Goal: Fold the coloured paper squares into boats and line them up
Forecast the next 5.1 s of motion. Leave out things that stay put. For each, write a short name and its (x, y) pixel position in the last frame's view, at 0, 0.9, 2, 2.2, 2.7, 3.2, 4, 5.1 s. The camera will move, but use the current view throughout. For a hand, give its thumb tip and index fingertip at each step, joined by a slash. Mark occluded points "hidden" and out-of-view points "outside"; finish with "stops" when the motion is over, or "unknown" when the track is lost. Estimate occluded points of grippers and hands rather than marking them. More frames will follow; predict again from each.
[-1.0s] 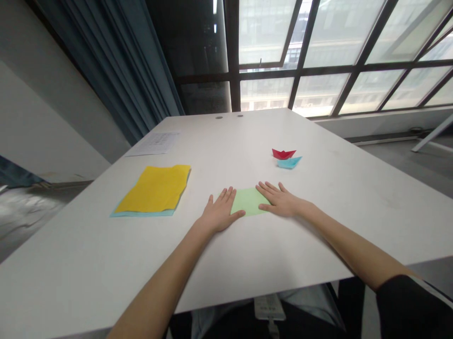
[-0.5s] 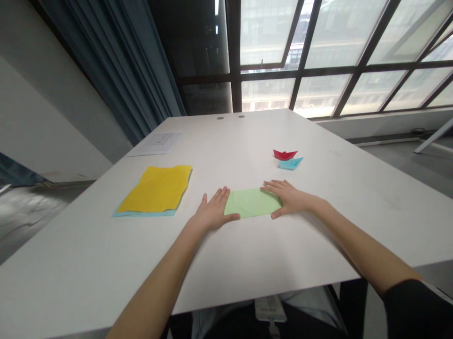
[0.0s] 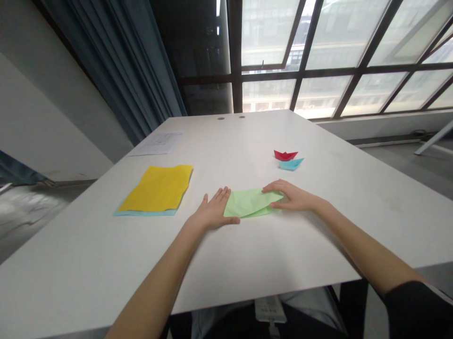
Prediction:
left hand: (239, 221)/(230, 190) (228, 206)/(224, 191) (211, 193)/(215, 193) (209, 194)/(216, 196) (245, 203)/(244, 199) (252, 216)/(239, 191) (245, 219)/(230, 188) (233, 209)/(226, 186)
right hand: (270, 207)/(262, 193) (277, 187)/(276, 183) (282, 187)/(278, 188) (286, 189)/(276, 191) (260, 202)/(254, 199) (256, 216)/(250, 193) (263, 211)/(256, 199) (273, 189)/(267, 184)

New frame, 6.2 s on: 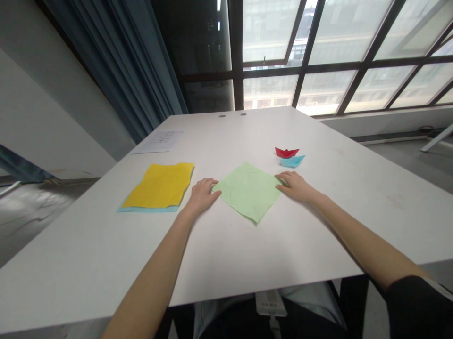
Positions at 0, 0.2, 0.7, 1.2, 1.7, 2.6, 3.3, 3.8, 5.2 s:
left hand: (220, 190)/(218, 182) (218, 189)/(219, 185) (213, 188)/(217, 187) (212, 187)/(216, 188) (230, 190)/(234, 186) (254, 219)/(245, 190) (240, 200)/(230, 187) (237, 200)/(231, 186) (228, 183)/(228, 180)
right hand: (277, 186)/(275, 177) (277, 185)/(276, 177) (281, 182)/(278, 180) (283, 182)/(278, 183) (272, 187)/(263, 186) (256, 217)/(250, 191) (271, 193)/(266, 184) (271, 196)/(267, 193) (270, 183)/(266, 176)

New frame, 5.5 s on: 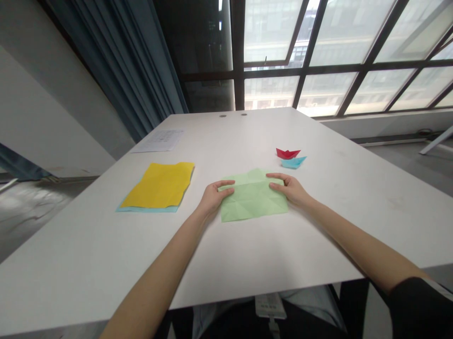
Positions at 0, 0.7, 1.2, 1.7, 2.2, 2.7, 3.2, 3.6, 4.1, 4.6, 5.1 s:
light green origami paper: (253, 195) (254, 195) (252, 198) (258, 208) (252, 204) (249, 209) (247, 196) (257, 200) (252, 193) stops
left hand: (237, 190)/(235, 182) (238, 191)/(237, 182) (243, 187)/(242, 184) (248, 195)/(247, 195) (242, 190)/(239, 194) (247, 191)/(243, 191) (238, 185)/(233, 185) (243, 201)/(248, 188) (251, 206)/(256, 200) (252, 205)/(252, 191) (247, 200)/(249, 193)
right hand: (270, 185)/(266, 177) (269, 184)/(266, 178) (263, 186)/(260, 184) (264, 186)/(262, 185) (264, 188)/(261, 184) (259, 201)/(253, 194) (258, 200)/(258, 180) (265, 188)/(267, 175) (261, 199)/(259, 196) (261, 198)/(258, 197) (265, 194)/(261, 193)

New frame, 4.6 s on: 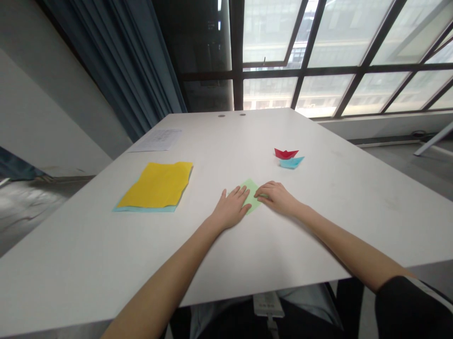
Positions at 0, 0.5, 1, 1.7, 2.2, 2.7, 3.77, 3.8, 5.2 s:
light green origami paper: (251, 196) (251, 197) (250, 196) (251, 196) (251, 195) (250, 196) (250, 195) (250, 195) (246, 177)
left hand: (250, 205)/(251, 191) (245, 201)/(247, 193) (237, 196)/(236, 191) (230, 198)/(239, 197) (247, 202)/(248, 198) (238, 198)/(236, 198) (236, 203)/(243, 204) (236, 203)/(243, 204) (241, 192)/(233, 181)
right hand: (258, 199)/(255, 198) (263, 194)/(259, 193) (264, 193)/(261, 186) (274, 194)/(263, 195) (258, 201)/(252, 197) (258, 205)/(256, 195) (258, 207)/(252, 203) (259, 207)/(252, 205) (258, 193)/(262, 177)

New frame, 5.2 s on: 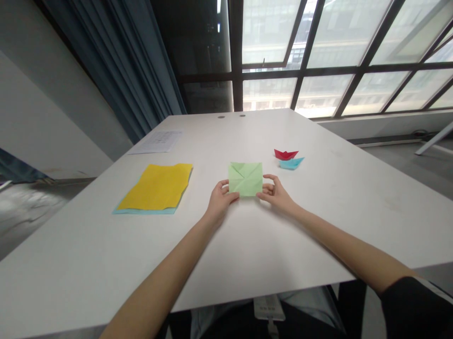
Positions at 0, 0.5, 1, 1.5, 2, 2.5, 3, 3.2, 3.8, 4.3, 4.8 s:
light green origami paper: (246, 179) (257, 170) (248, 192) (249, 190) (249, 192) (250, 192) (250, 198) (248, 198) (247, 196) (248, 197) (249, 201)
left hand: (240, 194)/(232, 183) (234, 191)/(229, 182) (229, 193)/(233, 191) (237, 196)/(236, 197) (238, 197)/(237, 197) (237, 197)/(235, 190) (233, 199)/(242, 197) (241, 200)/(242, 199) (238, 197)/(235, 193) (234, 196)/(236, 196) (231, 197)/(236, 197)
right hand: (258, 195)/(262, 179) (271, 183)/(270, 175) (254, 214)/(246, 209) (259, 197)/(256, 198) (264, 191)/(265, 193) (264, 192)/(262, 185) (269, 194)/(260, 194) (258, 198)/(253, 196) (255, 202)/(249, 196) (255, 202)/(251, 191) (259, 202)/(251, 203)

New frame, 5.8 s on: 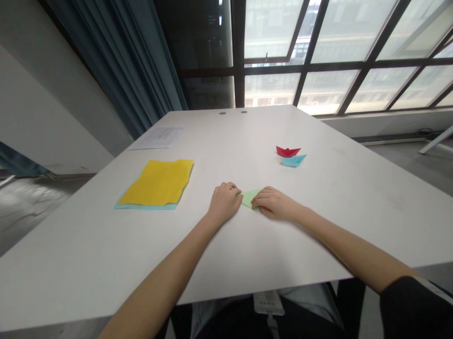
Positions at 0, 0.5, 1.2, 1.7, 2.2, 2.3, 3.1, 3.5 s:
light green origami paper: (250, 198) (254, 187) (252, 194) (253, 195) (250, 191) (249, 191) (251, 193) (250, 196)
left hand: (242, 195)/(242, 194) (250, 197)/(246, 194) (254, 191)/(245, 184) (252, 192)/(248, 186) (249, 195)/(244, 185) (249, 196)/(243, 185) (248, 196)/(245, 183) (247, 197)/(247, 186)
right hand: (260, 207)/(253, 211) (257, 200)/(254, 199) (253, 202)/(251, 191) (255, 198)/(252, 189) (257, 198)/(250, 192) (259, 196)/(252, 191) stops

